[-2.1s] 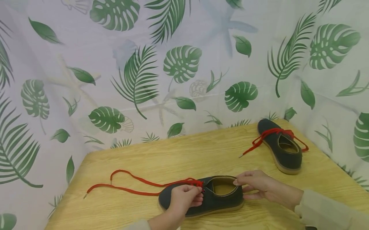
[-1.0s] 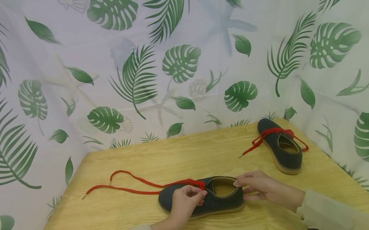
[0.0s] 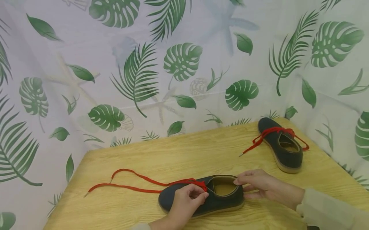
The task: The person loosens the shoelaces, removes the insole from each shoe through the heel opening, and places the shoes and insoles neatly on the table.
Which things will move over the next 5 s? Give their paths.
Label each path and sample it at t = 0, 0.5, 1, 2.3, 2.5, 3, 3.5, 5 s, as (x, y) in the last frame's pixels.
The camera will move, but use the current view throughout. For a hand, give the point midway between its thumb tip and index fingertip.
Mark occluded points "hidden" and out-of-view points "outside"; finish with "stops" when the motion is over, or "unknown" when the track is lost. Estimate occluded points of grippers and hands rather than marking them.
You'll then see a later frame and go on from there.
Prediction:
red shoelace: (161, 187) (162, 188) (162, 186) (162, 182) (162, 182) (162, 181) (163, 180) (164, 179)
left hand: (212, 187) (209, 182) (207, 183) (203, 175) (205, 175) (203, 171) (200, 169) (198, 159)

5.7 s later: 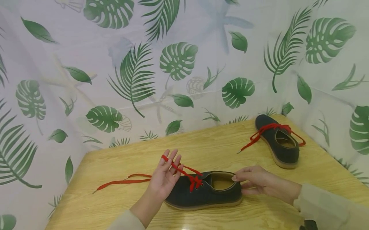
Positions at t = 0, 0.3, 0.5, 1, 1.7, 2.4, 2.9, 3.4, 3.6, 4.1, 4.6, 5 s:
red shoelace: (172, 167) (170, 167) (166, 166) (159, 170) (152, 178) (152, 185) (152, 189) stops
left hand: (177, 150) (169, 149) (162, 150) (145, 152) (110, 159) unknown

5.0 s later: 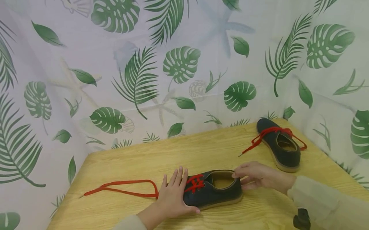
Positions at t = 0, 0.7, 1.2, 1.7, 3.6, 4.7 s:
right hand: (235, 170) (232, 162) (223, 164) (221, 172) unknown

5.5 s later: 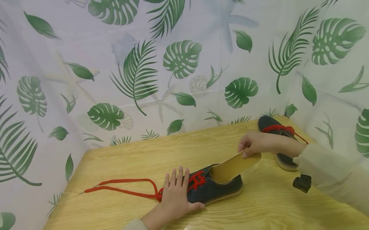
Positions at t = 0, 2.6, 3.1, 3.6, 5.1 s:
tan insole: (231, 169) hidden hidden (280, 179) (280, 179)

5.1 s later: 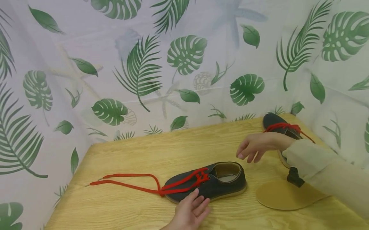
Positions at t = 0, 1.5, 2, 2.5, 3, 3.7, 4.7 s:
navy shoe with tan sole: (206, 185) (206, 177) (205, 174) (206, 172) (206, 172) (194, 172) (174, 171)
left hand: (203, 185) (214, 178) (206, 175) (204, 170) (203, 172) (191, 171) (172, 171)
right hand: (239, 153) (226, 163) (223, 164) (223, 166) (220, 164) (207, 164) (189, 163)

